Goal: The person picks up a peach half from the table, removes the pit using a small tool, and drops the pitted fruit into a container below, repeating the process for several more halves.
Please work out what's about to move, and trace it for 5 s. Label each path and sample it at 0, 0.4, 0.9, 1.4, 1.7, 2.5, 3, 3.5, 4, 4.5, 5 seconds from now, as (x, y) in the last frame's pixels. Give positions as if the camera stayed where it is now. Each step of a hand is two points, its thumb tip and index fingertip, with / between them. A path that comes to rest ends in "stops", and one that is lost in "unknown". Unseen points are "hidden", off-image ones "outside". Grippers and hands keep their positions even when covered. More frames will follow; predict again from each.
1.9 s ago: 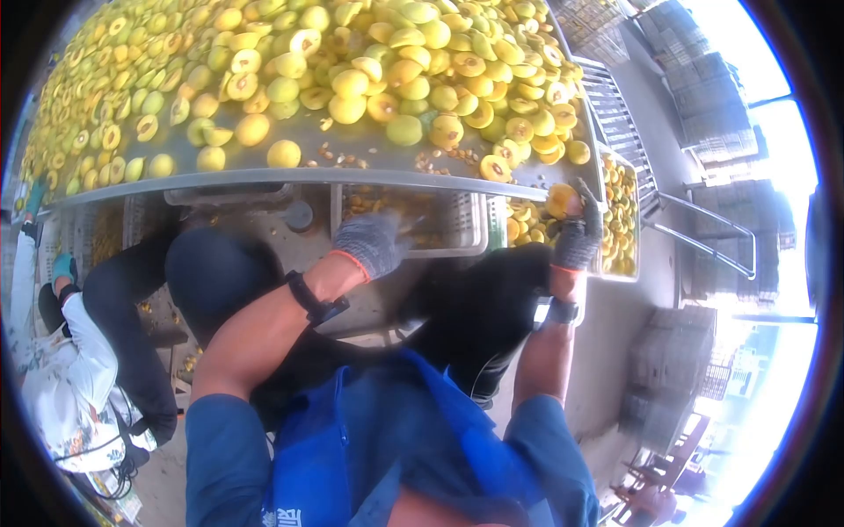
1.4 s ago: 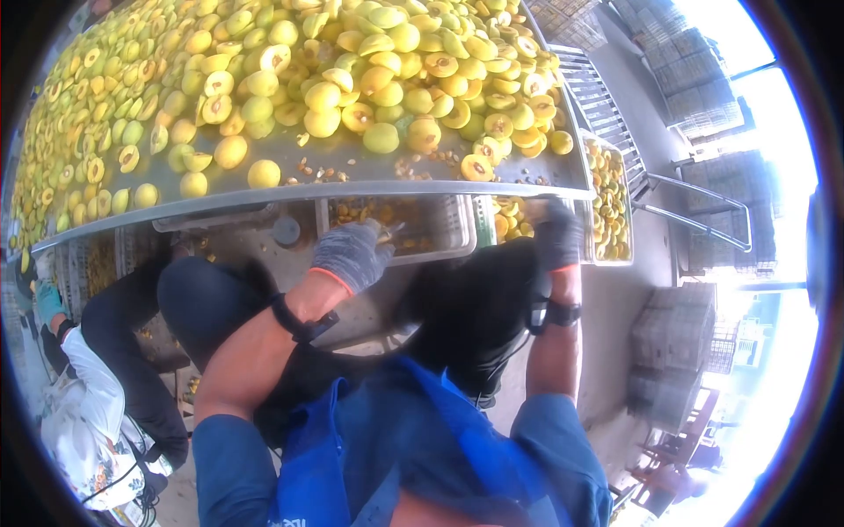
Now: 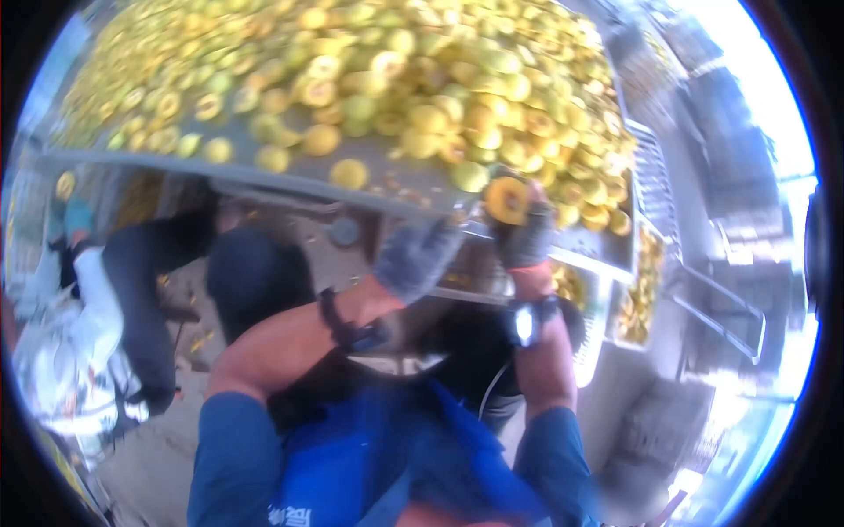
yellow-orange peach half: (508, 200) (501, 215) (498, 213) (506, 213) (511, 218) (508, 233) (503, 230) (506, 223) (495, 217) stops
small pitting tool: (455, 220) (482, 228) (488, 227) (499, 226) (504, 233) (501, 256) (495, 259) (486, 241) (490, 231) (487, 225) (485, 225)
left hand: (458, 240)/(462, 223) (482, 242)/(481, 250) (491, 238)/(491, 247) (503, 235)/(497, 239) (507, 248)/(497, 250) (508, 246)/(503, 263) (500, 250)/(499, 266) (491, 240)/(482, 254) (489, 232)/(485, 249) (485, 233)/(485, 235) (477, 239)/(482, 235)
right hand: (542, 190)/(515, 177) (522, 203)/(504, 188) (530, 204)/(501, 187) (535, 210)/(509, 190) (539, 211)/(513, 195) (525, 208)/(500, 220) (517, 214)/(503, 215) (523, 221)/(511, 197) (497, 229)/(507, 195) (497, 218)/(508, 193) (496, 219)/(506, 196)

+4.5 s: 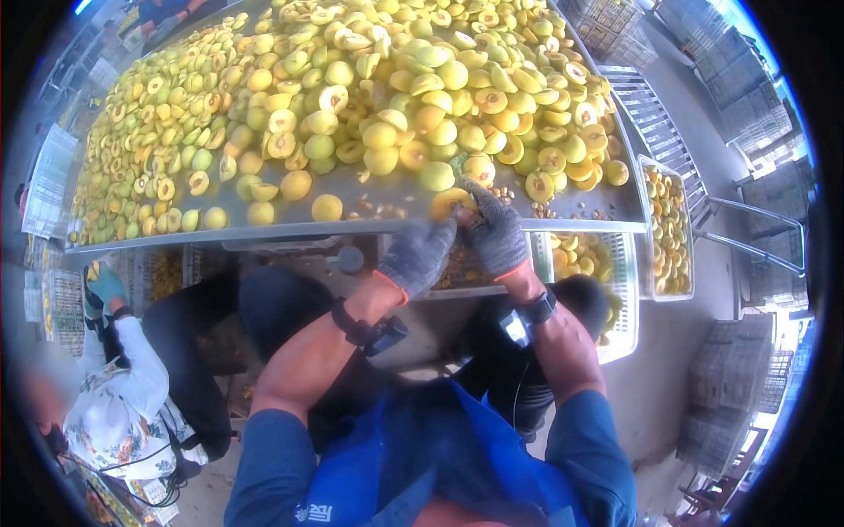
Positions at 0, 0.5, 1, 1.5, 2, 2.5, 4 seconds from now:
yellow-orange peach half: (452, 206) (453, 206) (449, 210) (446, 208) (441, 218) (450, 229) hidden
yellow-green peach half: (539, 186) (539, 186) (539, 186) (539, 186) (539, 186) (539, 186) (518, 166)
small pitting tool: (451, 219) (453, 219) (450, 224) (441, 236) (425, 254) (432, 259) hidden
left hand: (450, 227)/(454, 229) (447, 235)/(453, 230) (453, 229)/(455, 237) (443, 221)/(452, 240) (435, 236)/(435, 256) (435, 241)/(440, 270) (432, 244)/(426, 237)
right hand: (456, 209)/(462, 181) (457, 210)/(464, 185) (457, 215)/(455, 190) (452, 216)/(452, 191) (450, 227)/(440, 205) (461, 235)/(453, 206) (513, 171)/(518, 147)

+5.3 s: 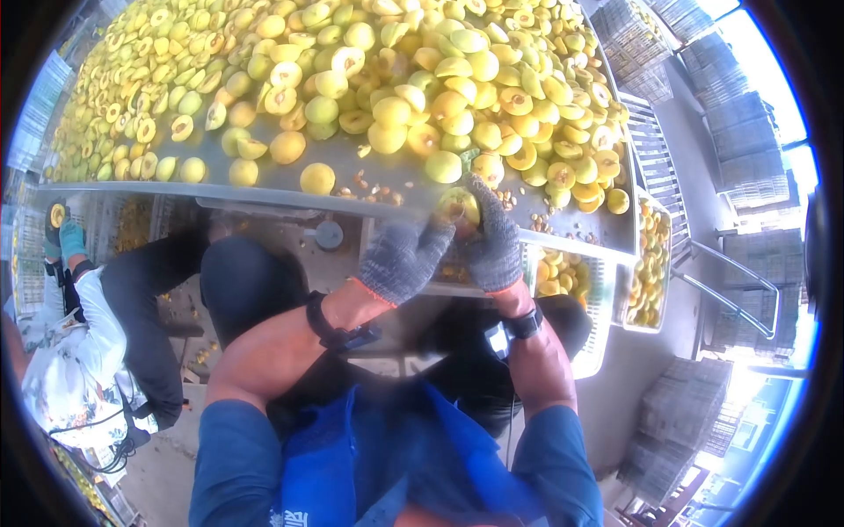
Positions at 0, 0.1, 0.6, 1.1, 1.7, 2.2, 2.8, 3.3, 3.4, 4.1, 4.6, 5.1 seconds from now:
yellow-green peach half: (456, 208) (459, 208) (456, 206) (463, 212) (463, 212) (461, 212) (464, 224) (467, 243) (465, 231) (463, 227) (471, 226) (600, 256)
small pitting tool: (450, 220) (447, 220) (446, 221) (448, 223) (451, 226) (450, 228) (456, 240) (458, 257) (456, 250) (443, 260) stops
left hand: (449, 225)/(439, 232) (442, 225)/(430, 228) (446, 231)/(442, 234) (448, 239)/(445, 239) (453, 237)/(457, 236) (453, 235)/(458, 236) (465, 242)/(466, 242) (459, 259)/(453, 272) (462, 251)/(458, 265) (449, 244)/(449, 266) (438, 234)/(460, 253) (414, 261)/(407, 256)
right hand: (456, 219)/(472, 179) (457, 218)/(472, 180) (455, 215)/(471, 184) (463, 222)/(470, 184) (466, 223)/(470, 187) (467, 221)/(473, 185) (471, 234)/(464, 198) (472, 248)/(461, 212) (468, 242)/(460, 205) (469, 243)/(458, 216) (467, 252)/(465, 212) (599, 260)/(603, 242)

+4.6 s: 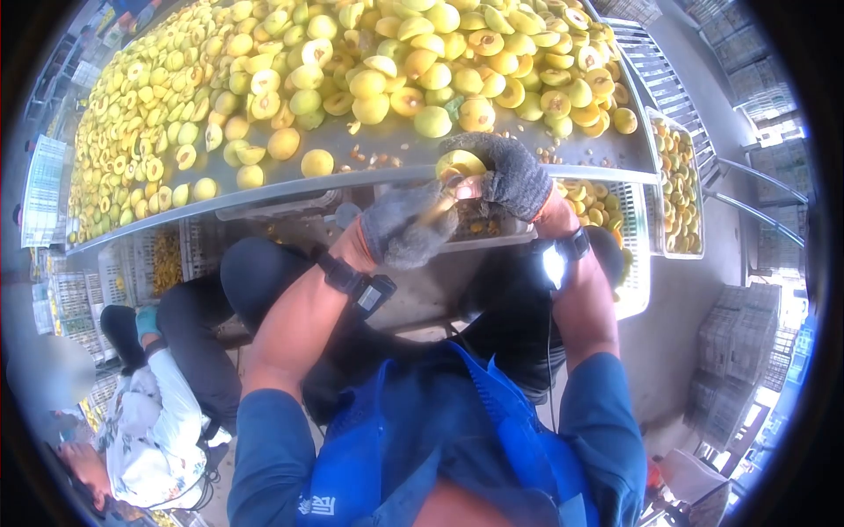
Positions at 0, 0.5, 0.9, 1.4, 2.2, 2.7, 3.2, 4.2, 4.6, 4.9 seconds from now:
yellow-green peach half: (460, 167) (615, 177) hidden hidden hidden hidden hidden hidden hidden hidden
yellow-green peach half: hidden hidden hidden hidden (449, 147) (457, 147) (456, 153) (469, 175) (470, 176) (465, 169)
small pitting tool: (440, 203) (446, 207) (449, 209) (443, 207) (438, 164) (449, 164) (446, 172) (460, 193) stops
left hand: (430, 182)/(457, 197) (424, 218)/(418, 216) (443, 220)/(433, 213) (445, 220)/(435, 201) (436, 173)/(443, 186) (454, 166)/(457, 191) (450, 183)/(450, 183) (462, 199)/(472, 200) (459, 201)/(466, 198) (456, 199)/(465, 195)
right hand: (459, 192)/(451, 156) (613, 180)/(613, 161) (568, 112)/(566, 94) (540, 126)/(548, 105) (449, 163)/(456, 128) (456, 165)/(467, 127) (459, 165)/(465, 130) (476, 184)/(465, 151) (478, 186)/(467, 151) (472, 177)/(464, 146)

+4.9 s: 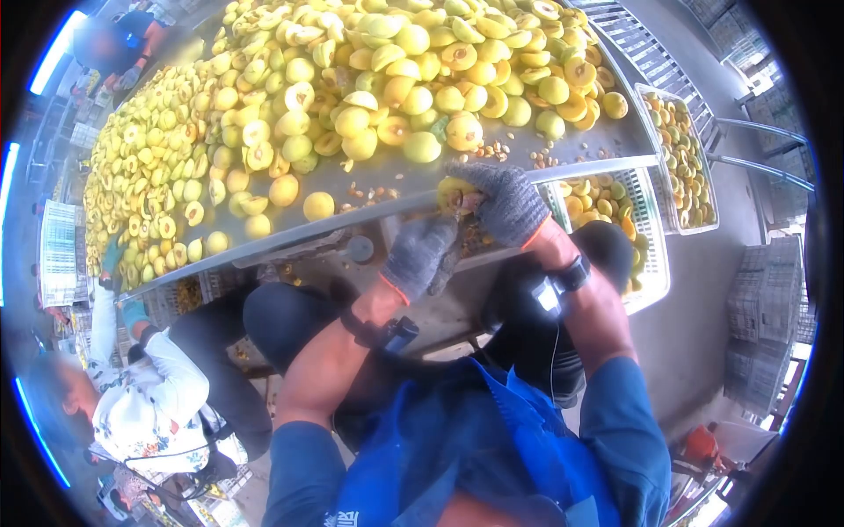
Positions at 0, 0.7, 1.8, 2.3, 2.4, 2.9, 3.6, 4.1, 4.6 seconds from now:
yellow-green peach half: (455, 194) (457, 202) (455, 210) (564, 169) (606, 175) hidden hidden hidden hidden
golden peach half: (463, 132) (463, 132) (463, 132) (463, 132) (463, 132) (462, 134) (464, 178) (447, 206) (457, 190)
small pitting tool: (454, 213) (451, 233) (445, 232) hidden hidden hidden (441, 215) (417, 208) (436, 212)
left hand: (451, 224)/(461, 218) (444, 235)/(465, 230) (476, 227)/(471, 233) (441, 232)/(429, 222) (438, 238)/(429, 228) (446, 238)/(434, 227) (439, 226)/(437, 214) (440, 215)/(426, 204) (437, 217)/(431, 210)
right hand: (464, 200)/(450, 171) (469, 208)/(450, 179) (460, 225)/(449, 192) (561, 169)/(562, 144) (601, 177)/(602, 157) (468, 153)/(460, 118) (471, 148)/(444, 158) (460, 189)/(439, 170) (467, 162)/(444, 179)

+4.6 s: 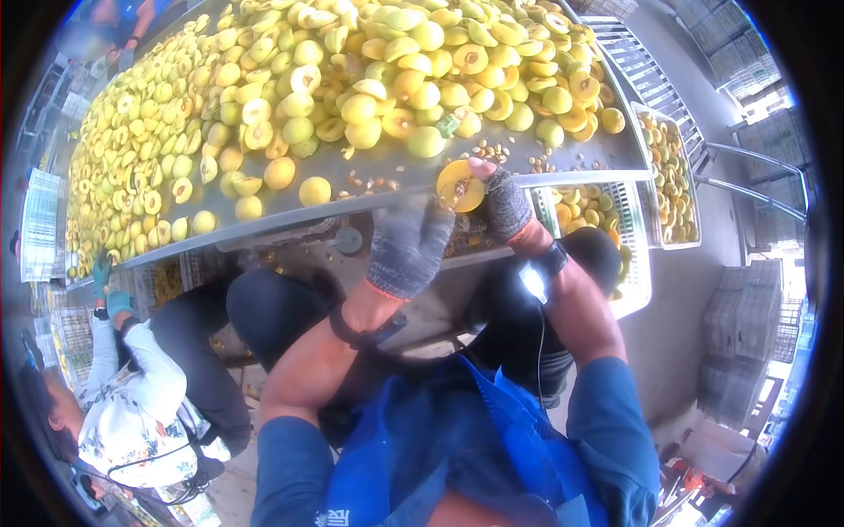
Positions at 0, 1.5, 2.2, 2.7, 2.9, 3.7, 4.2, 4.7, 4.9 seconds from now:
golden peach half: (460, 186) (477, 208) (476, 208) (478, 213) (475, 218) (465, 218) (460, 206) (458, 210) (460, 215)
small pitting tool: (444, 204) (465, 222) (465, 220) (464, 221) (460, 229) stops
left hand: (446, 209)/(440, 201) (470, 227)/(468, 221) (468, 223)/(465, 237) (474, 226)/(468, 231) (464, 234)/(461, 240) (462, 229)/(461, 245) (462, 224)/(458, 248) (462, 224)/(456, 245) (463, 234)/(451, 244)
right hand: (477, 158)/(451, 174) (459, 173)/(457, 187) (455, 173)/(459, 190) (459, 188)/(462, 192) (455, 189)/(459, 193) (452, 188)/(455, 196) (457, 176)/(460, 197) (453, 179)/(459, 196) (450, 185)/(457, 199)

